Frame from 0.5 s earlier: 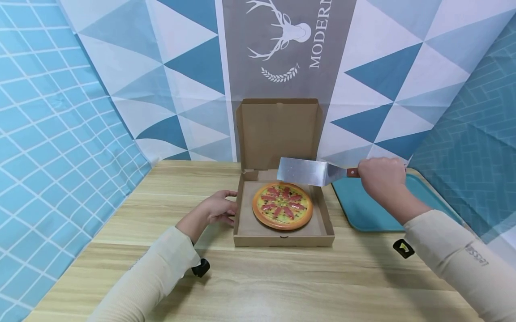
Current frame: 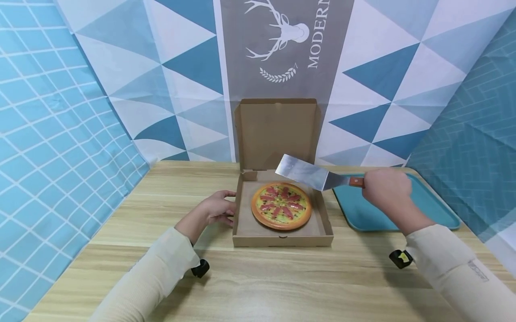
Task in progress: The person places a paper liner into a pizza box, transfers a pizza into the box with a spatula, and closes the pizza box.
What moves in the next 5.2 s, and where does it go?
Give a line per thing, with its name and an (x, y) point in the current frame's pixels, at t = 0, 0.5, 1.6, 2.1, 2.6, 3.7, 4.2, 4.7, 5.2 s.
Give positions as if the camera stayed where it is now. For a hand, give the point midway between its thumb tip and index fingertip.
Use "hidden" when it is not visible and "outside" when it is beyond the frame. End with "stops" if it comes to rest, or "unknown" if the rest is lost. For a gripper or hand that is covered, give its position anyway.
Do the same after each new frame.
metal spatula with wooden handle: (331, 180) (348, 179) (393, 185) hidden hidden (411, 210) stops
right hand: (371, 192) (392, 198) (437, 214) unknown

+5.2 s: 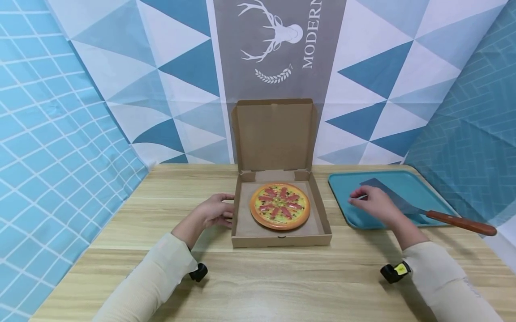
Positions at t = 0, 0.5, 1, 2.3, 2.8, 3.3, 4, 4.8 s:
cardboard pizza box: (277, 173) (277, 173) (277, 173) (276, 171) (276, 171) (278, 175) (279, 178) (280, 188)
left hand: (231, 204) (230, 190) (228, 153) (236, 143) (231, 144) (229, 150) (224, 149) (228, 169)
right hand: (348, 199) (319, 185) (317, 144) (306, 129) (308, 133) (315, 135) (318, 147) (321, 165)

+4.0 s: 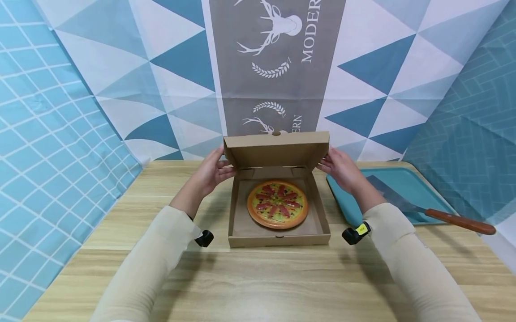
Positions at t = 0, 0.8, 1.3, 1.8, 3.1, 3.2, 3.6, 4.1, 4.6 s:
cardboard pizza box: (277, 177) (278, 187) (280, 194) (278, 199) stops
left hand: (220, 146) (224, 168) (225, 177) (225, 186) (236, 212) (237, 213) (237, 217) (238, 223) (238, 231)
right hand: (318, 144) (320, 163) (320, 172) (322, 204) (322, 216) (321, 216) (320, 221) (317, 224) (315, 232)

